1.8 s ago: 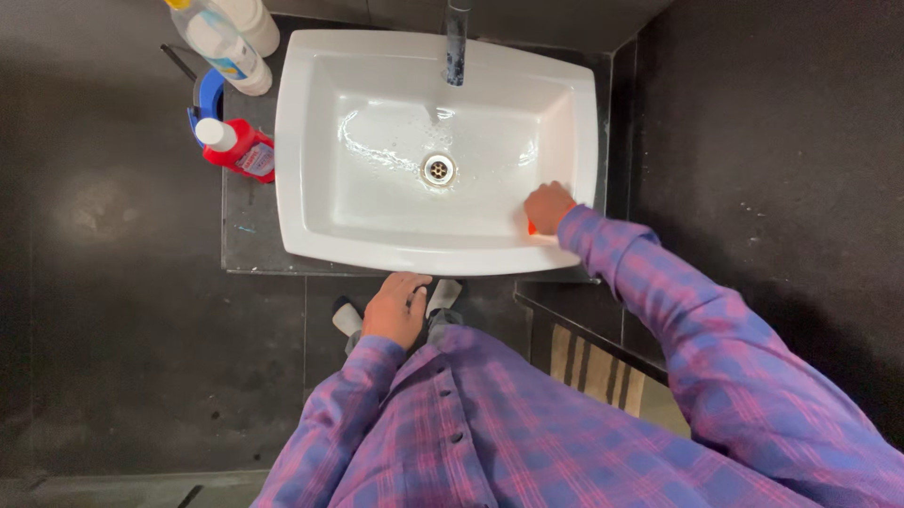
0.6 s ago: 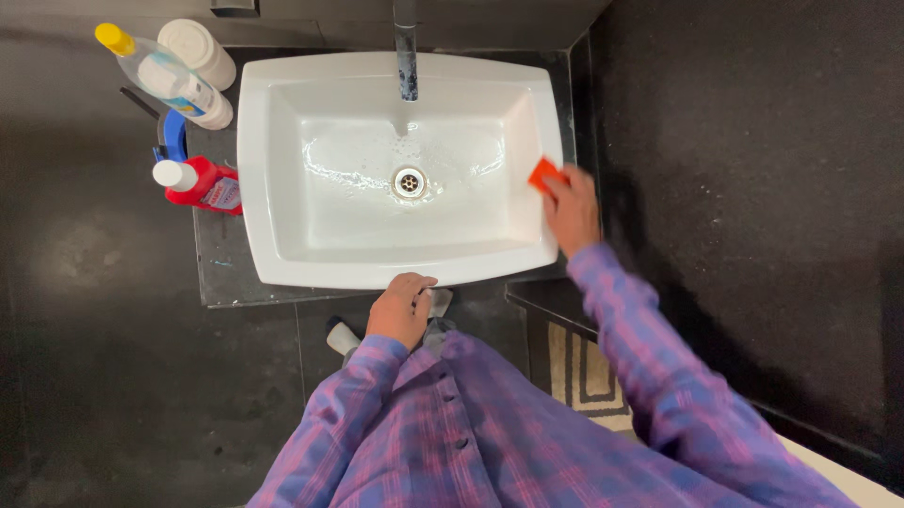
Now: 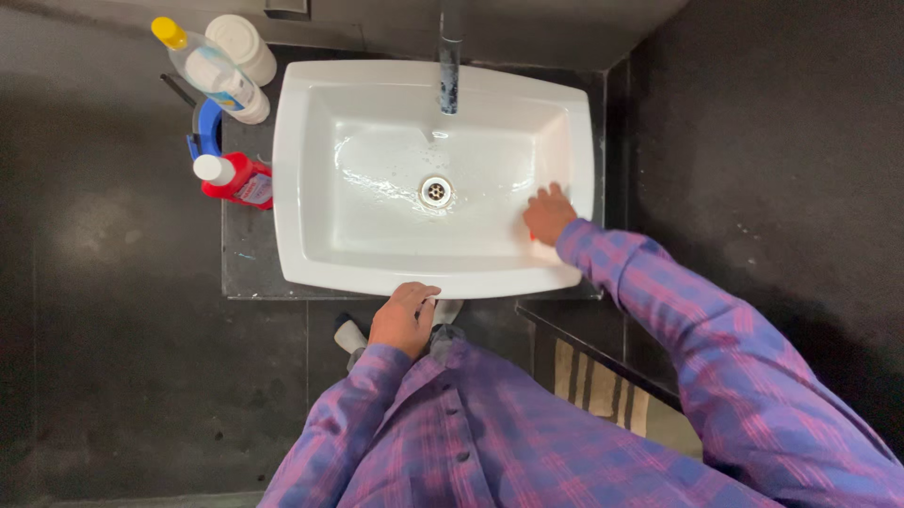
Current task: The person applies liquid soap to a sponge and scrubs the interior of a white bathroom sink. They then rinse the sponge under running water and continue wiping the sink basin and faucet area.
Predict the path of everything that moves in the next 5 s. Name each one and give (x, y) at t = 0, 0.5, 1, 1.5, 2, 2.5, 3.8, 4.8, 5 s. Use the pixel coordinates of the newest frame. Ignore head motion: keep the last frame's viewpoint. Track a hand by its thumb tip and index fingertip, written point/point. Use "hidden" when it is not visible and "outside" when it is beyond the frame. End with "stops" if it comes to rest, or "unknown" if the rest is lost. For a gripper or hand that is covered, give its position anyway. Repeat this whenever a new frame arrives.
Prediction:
orange and yellow sponge: (534, 234) (546, 185) (560, 127) (572, 138) (569, 233) (552, 137) (415, 256) (325, 278) (370, 279)
left hand: (431, 303)/(436, 292) (421, 305)/(425, 294) (424, 302)/(430, 291) (440, 290)/(448, 280) (405, 278)/(415, 265) (400, 282)/(409, 269) (212, 322)/(218, 311) (223, 306)/(233, 296) (216, 310)/(226, 298)
right hand: (538, 227)/(540, 224) (547, 206)/(551, 202) (569, 144)/(571, 141) (584, 151)/(574, 142) (576, 249)/(576, 234) (562, 153)/(558, 147) (420, 256)/(410, 250) (334, 291)/(326, 274) (375, 293)/(368, 276)

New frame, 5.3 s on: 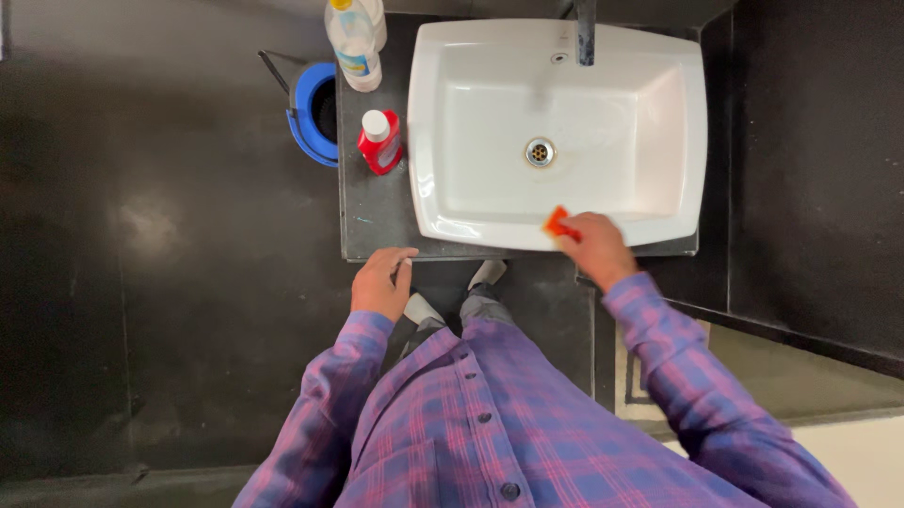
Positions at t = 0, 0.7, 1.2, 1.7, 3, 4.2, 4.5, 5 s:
orange and yellow sponge: (559, 224) (427, 185) (421, 100) (426, 150) (531, 33) (521, 81) (525, 78) (525, 61)
left hand: (407, 262)/(412, 252) (397, 261)/(402, 250) (412, 239)/(415, 229) (413, 229)/(416, 219) (443, 219)/(446, 210) (468, 66)/(469, 11) (456, 41)/outside (455, 55)/outside
right hand: (562, 239)/(564, 224) (437, 201)/(429, 185) (434, 115)/(423, 102) (438, 164)/(428, 151) (524, 52)/(534, 37) (519, 100)/(525, 80) (519, 99)/(530, 77) (513, 80)/(528, 59)

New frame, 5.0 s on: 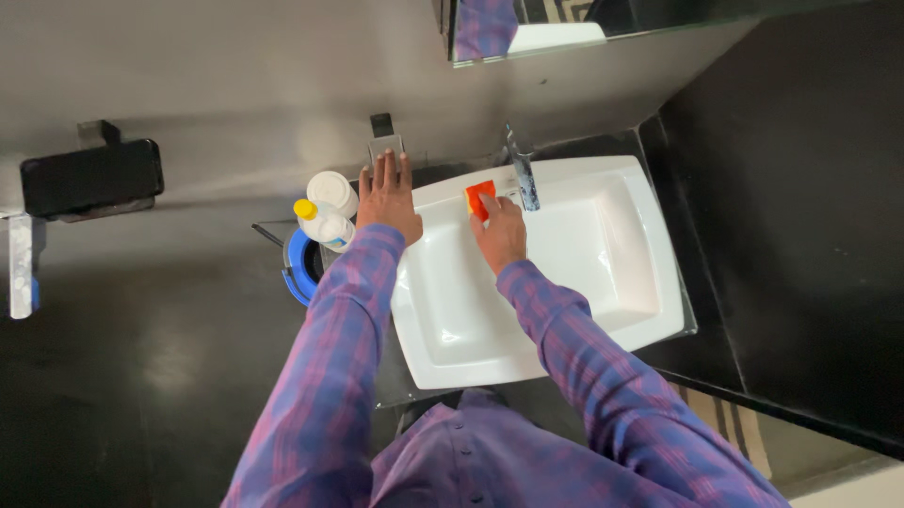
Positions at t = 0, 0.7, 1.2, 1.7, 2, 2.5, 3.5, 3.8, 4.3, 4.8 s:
orange and yellow sponge: (482, 198) (471, 182) (549, 165) (565, 164) (538, 166) (608, 154) (605, 162) (655, 180) (642, 169) (653, 192)
left hand: (416, 215)/(400, 152) (421, 219)/(400, 151) (423, 217)/(401, 147) (428, 215)/(402, 145) (434, 211)/(403, 142) stops
right hand: (474, 217)/(484, 194) (464, 208)/(469, 181) (533, 193)/(548, 163) (559, 186)/(567, 164) (539, 192)/(538, 164) (598, 173)/(606, 151) (594, 181)/(606, 159) (641, 198)/(656, 178) (633, 189)/(642, 167) (640, 211)/(653, 189)

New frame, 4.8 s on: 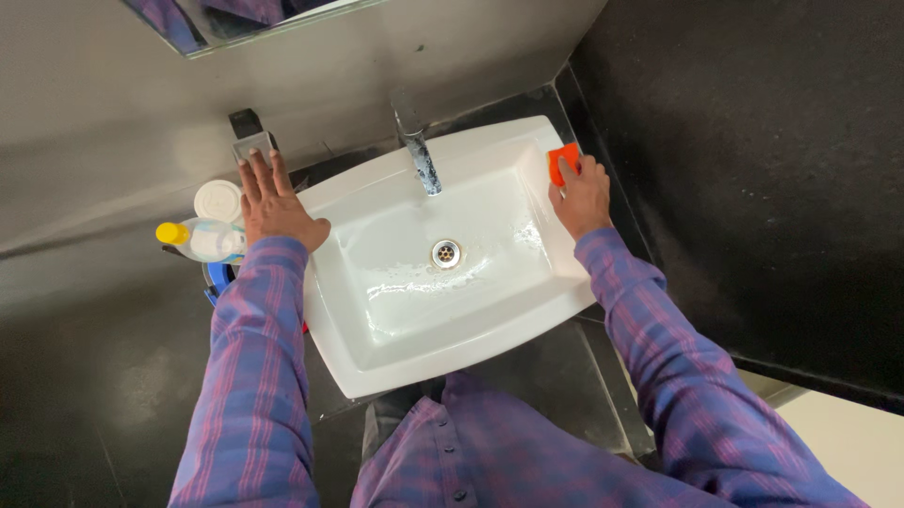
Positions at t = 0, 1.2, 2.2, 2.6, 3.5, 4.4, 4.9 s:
orange and yellow sponge: (564, 162) (537, 137) (474, 153) (452, 146) (441, 147) (403, 176) (374, 174)
left hand: (322, 223)/(268, 150) (320, 225)/(270, 150) (321, 227)/(269, 154) (322, 227)/(269, 154) (321, 230)/(272, 156) (319, 232)/(268, 161) (287, 232)/(271, 163)
right hand: (554, 185)/(564, 159) (534, 161)/(536, 135) (487, 176)/(473, 154) (468, 172)/(453, 150) (447, 172)/(432, 150) (400, 203)/(402, 173) (374, 201)/(371, 175)

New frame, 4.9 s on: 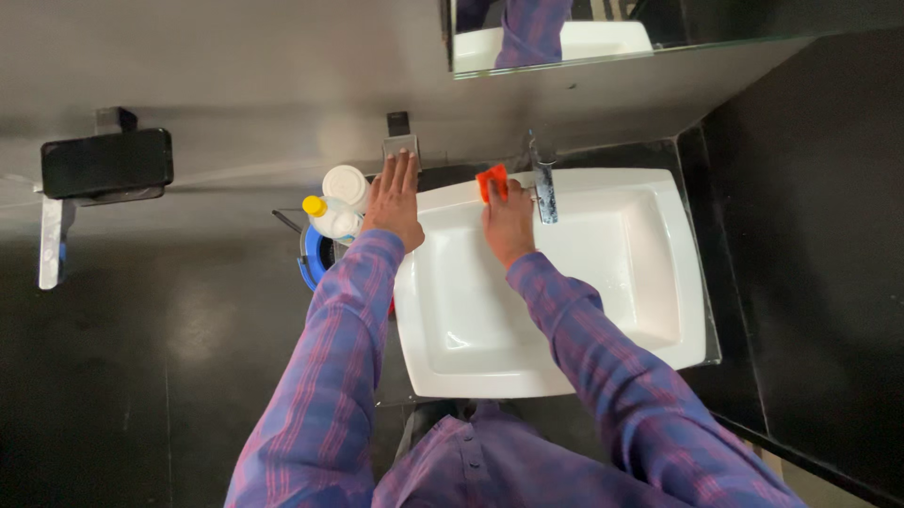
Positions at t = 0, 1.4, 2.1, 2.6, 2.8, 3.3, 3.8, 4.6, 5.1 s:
orange and yellow sponge: (493, 182) (425, 212) (407, 263) (402, 284) (408, 266) (404, 284) (405, 319) (404, 327) (404, 349)
left hand: (406, 220)/(411, 152) (402, 203)/(418, 165) (394, 202)/(414, 163) (390, 198)/(412, 158) (391, 200)/(412, 158) (391, 204)/(410, 160) stops
right hand: (486, 208)/(489, 182) (434, 231)/(417, 215) (426, 276)/(406, 265) (423, 296)/(399, 285) (424, 278)/(403, 270) (425, 303)/(401, 293) (426, 334)/(406, 325) (427, 341)/(404, 333) (421, 367)/(401, 353)

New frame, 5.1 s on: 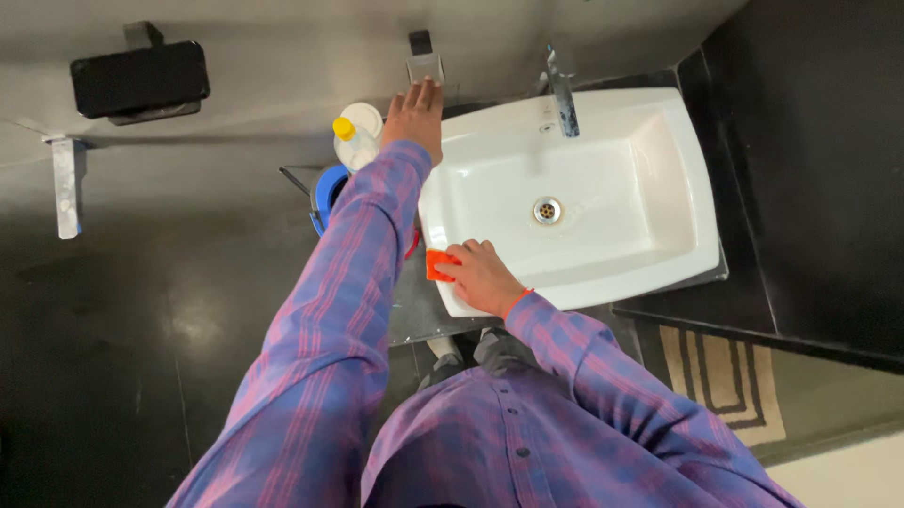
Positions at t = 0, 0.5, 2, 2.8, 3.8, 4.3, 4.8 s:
orange and yellow sponge: (442, 265) (448, 277) (487, 283) (522, 285) (530, 281) (525, 286) (535, 294)
left hand: (425, 131)/(435, 79) (430, 142)/(440, 83) (427, 144)/(439, 77) (433, 144)/(444, 77) (457, 321)/(453, 294) (474, 323)/(455, 298) (481, 324)/(460, 299)
right hand: (459, 281)/(439, 269) (466, 293)/(448, 279) (490, 304)/(485, 283) (520, 303)/(523, 285) (537, 302)/(533, 284) (538, 303)/(527, 290) (546, 313)/(537, 301)

